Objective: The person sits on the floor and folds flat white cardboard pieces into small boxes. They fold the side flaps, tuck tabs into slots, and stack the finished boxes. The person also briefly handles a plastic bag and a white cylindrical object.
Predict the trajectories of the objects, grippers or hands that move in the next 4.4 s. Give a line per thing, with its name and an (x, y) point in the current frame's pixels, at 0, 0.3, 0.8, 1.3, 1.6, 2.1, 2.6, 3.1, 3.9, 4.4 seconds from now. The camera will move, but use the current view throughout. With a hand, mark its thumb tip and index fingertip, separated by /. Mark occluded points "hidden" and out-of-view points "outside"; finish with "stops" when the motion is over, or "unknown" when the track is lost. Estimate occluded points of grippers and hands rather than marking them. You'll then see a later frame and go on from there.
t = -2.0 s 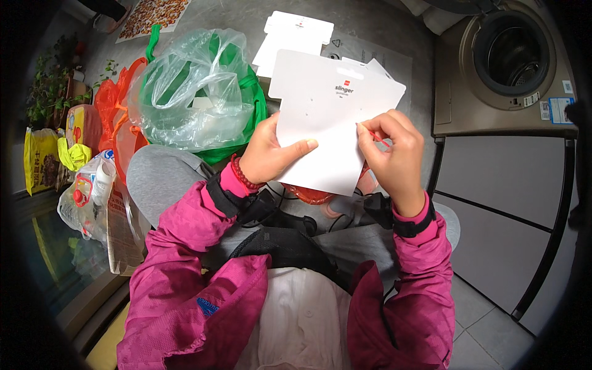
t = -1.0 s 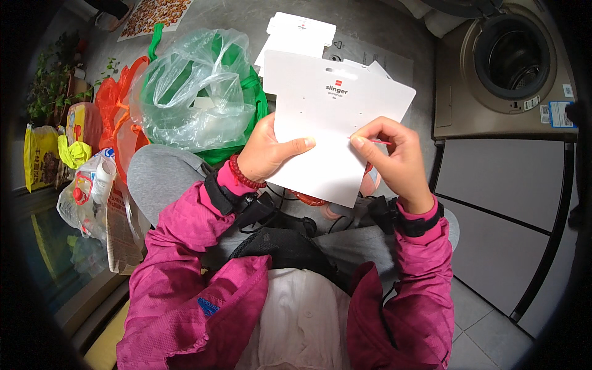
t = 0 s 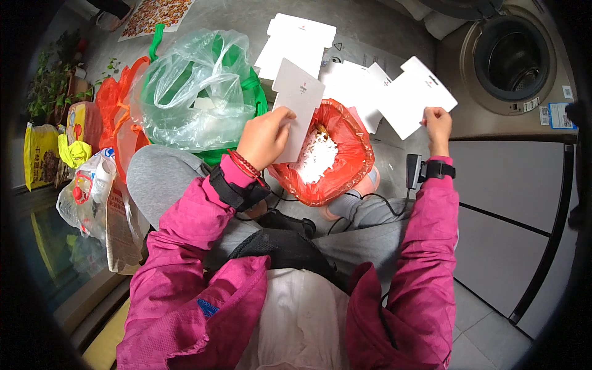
white cardboard card: (413, 98) (376, 92) stops
white cardboard card: (296, 106) (303, 115) (297, 104) (297, 99) (322, 120) (321, 131) (326, 140) (328, 146) (312, 107) (305, 96)
left hand: (285, 125)/(292, 116) (290, 125)/(294, 114) (285, 118)/(288, 96) (285, 112)/(266, 62) (307, 145)/(295, 85) (306, 142)/(293, 81) (304, 149)/(309, 121) (306, 153)/(312, 127) (296, 122)/(286, 89) (289, 114)/(276, 84)
right hand: (425, 108)/(425, 111) (402, 97)/(403, 99) (331, 147)/(331, 138) (336, 146)/(333, 139) (345, 123)/(353, 119) (360, 125)/(364, 121) (371, 132)/(364, 123) (372, 136)/(366, 125) (354, 133)/(342, 119) (358, 128)/(351, 127)

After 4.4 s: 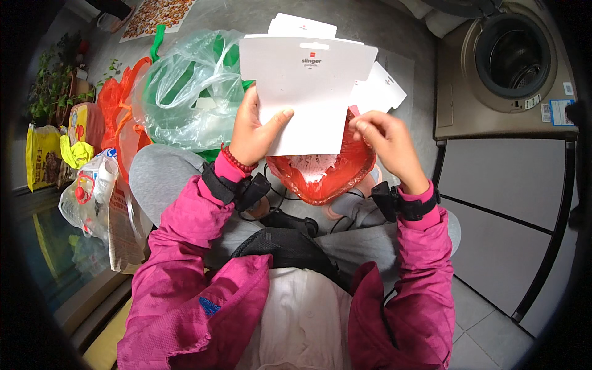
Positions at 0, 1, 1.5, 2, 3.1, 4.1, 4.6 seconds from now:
white cardboard card: (306, 94) (383, 89) (371, 82) stops
white cardboard card: hidden (306, 110) (317, 120) (328, 131) (325, 143) (304, 110) (303, 105)
left hand: (290, 112)/(277, 83) (292, 120)/(269, 72) (305, 143)/(291, 84) (305, 142)/(306, 115) (302, 149)/(309, 125) (283, 124)/(275, 87) (283, 120)/(277, 81)
right hand: (359, 126)/(352, 125) (405, 101)/(402, 104) (338, 113)/(342, 109) (386, 111)/(374, 101) (361, 132)/(358, 124) (309, 158)/(307, 153) (303, 158)/(301, 151)

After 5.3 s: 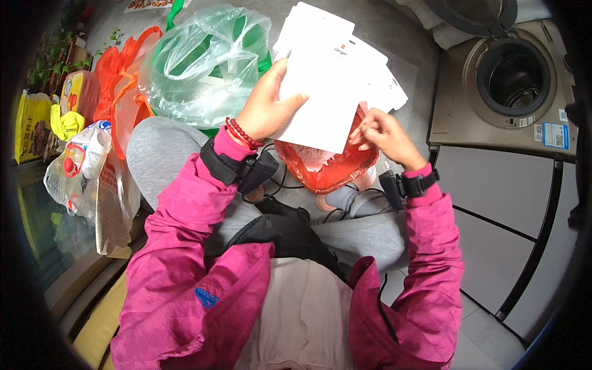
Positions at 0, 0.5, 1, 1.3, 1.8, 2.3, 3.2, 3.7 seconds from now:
white cardboard card: (326, 88) (358, 119) (354, 123) (350, 127) (354, 129) (354, 129) (359, 120) (360, 120)
thin red pick tool: hidden (365, 112) (364, 118) (358, 126) (377, 116) (369, 121) (403, 126) (402, 125)
left hand: (309, 96)/(306, 62) (338, 128)/(340, 100) (340, 135)/(340, 102) (338, 136)/(335, 101) (341, 139)/(337, 100) (342, 144)/(341, 103) (338, 130)/(340, 94) (338, 132)/(339, 96)
right hand: (363, 127)/(364, 128) (358, 115)/(365, 111) (356, 117)/(365, 116) (353, 122)/(360, 122) (367, 114)/(376, 113) (361, 115)/(370, 116) (396, 123)/(404, 124) (396, 124)/(402, 125)

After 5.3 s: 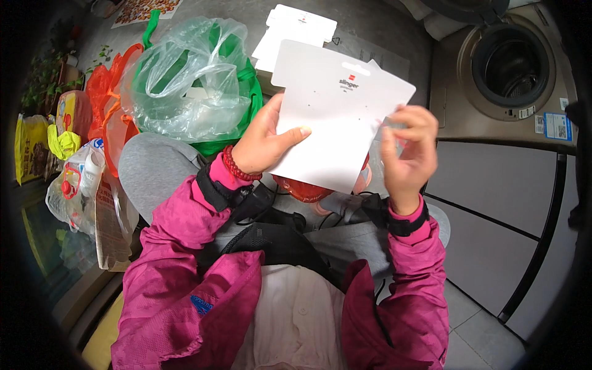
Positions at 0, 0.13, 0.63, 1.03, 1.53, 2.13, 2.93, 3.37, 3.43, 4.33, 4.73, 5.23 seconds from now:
white cardboard card: (331, 116) (328, 112) (330, 122) (393, 99) (384, 90) (380, 85) (380, 85) (380, 85) (380, 85) (380, 85) hidden hidden
white cardboard card: hidden hidden hidden (308, 110) (312, 111) (317, 115) (332, 130) (329, 139) (329, 139) (317, 117) (320, 114) (317, 110)
thin red pick tool: (390, 126) (405, 126) (367, 141) (424, 117) (401, 109) (402, 104) (405, 90) (373, 102) (372, 100) (371, 125) (364, 115) (359, 123)
left hand: (310, 131)/(308, 95) (307, 126)/(305, 93) (310, 129)/(311, 99) (299, 125)/(292, 125) (291, 133)/(301, 102) (304, 141)/(294, 80) (302, 140)/(305, 112) (299, 145)/(307, 122) (300, 145)/(307, 123) (298, 128)/(296, 91) (300, 131)/(296, 88) (299, 127)/(291, 85)
right hand: (383, 130)/(394, 133) (394, 123)/(403, 123) (358, 144)/(368, 141) (419, 117)/(423, 119) (401, 102)/(403, 104) (343, 126)/(350, 121) (395, 104)/(387, 90) (366, 124)/(364, 116) (365, 123)/(363, 115) (372, 134)/(363, 108) (370, 110)/(366, 112) (370, 115)/(367, 114)

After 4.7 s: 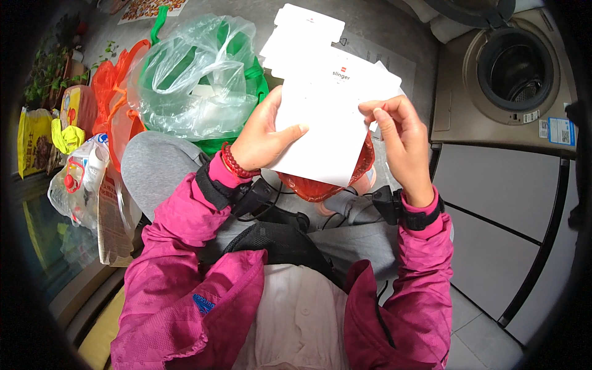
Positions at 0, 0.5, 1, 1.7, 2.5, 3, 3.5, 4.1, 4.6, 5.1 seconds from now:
white cardboard card: (328, 113) (326, 109) (327, 104) (399, 84) (383, 91) stops
white cardboard card: hidden hidden hidden (313, 105) (332, 121) (335, 135) (333, 149) (324, 158) (321, 156) (325, 150)
thin red pick tool: (371, 116) (366, 124) (365, 124) (420, 95) hidden hidden hidden hidden hidden hidden
left hand: (307, 130)/(304, 88) (306, 126)/(299, 84) (305, 122)/(300, 86) (293, 123)/(300, 99) (304, 132)/(298, 73) (307, 147)/(312, 108) (304, 155)/(315, 121) (298, 161)/(312, 133) (293, 158)/(309, 128) (293, 154)/(307, 118)
right hand: (377, 111)/(373, 113) (377, 116)/(374, 115) (362, 127)/(360, 126) (417, 95)/(415, 98) (382, 99)/(378, 88) (376, 123)/(375, 114) (373, 143)/(371, 137) (368, 151)/(365, 144) (362, 152)/(356, 146) (363, 134)/(357, 130)

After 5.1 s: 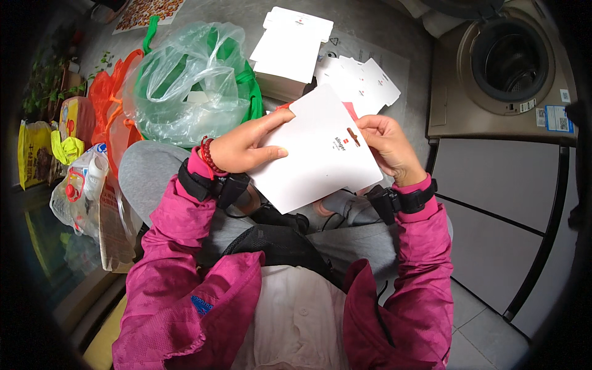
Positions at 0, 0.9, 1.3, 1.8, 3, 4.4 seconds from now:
white cardboard card: (316, 150) (312, 118) (322, 122) (322, 111) (332, 106) (324, 128)
thin red pick tool: hidden hidden (346, 115) (321, 119) (333, 134) (372, 129)
left hand: (284, 155)/(297, 119) (286, 125)/(287, 95) (305, 130)/(305, 103) (303, 131)/(303, 107) (307, 137)/(301, 113) (304, 136)/(304, 104)
right hand: (354, 132)/(348, 128) (389, 107)/(382, 93) (345, 121)/(342, 116) (329, 122)/(331, 120) (322, 125)/(325, 125) (364, 123)/(368, 128)

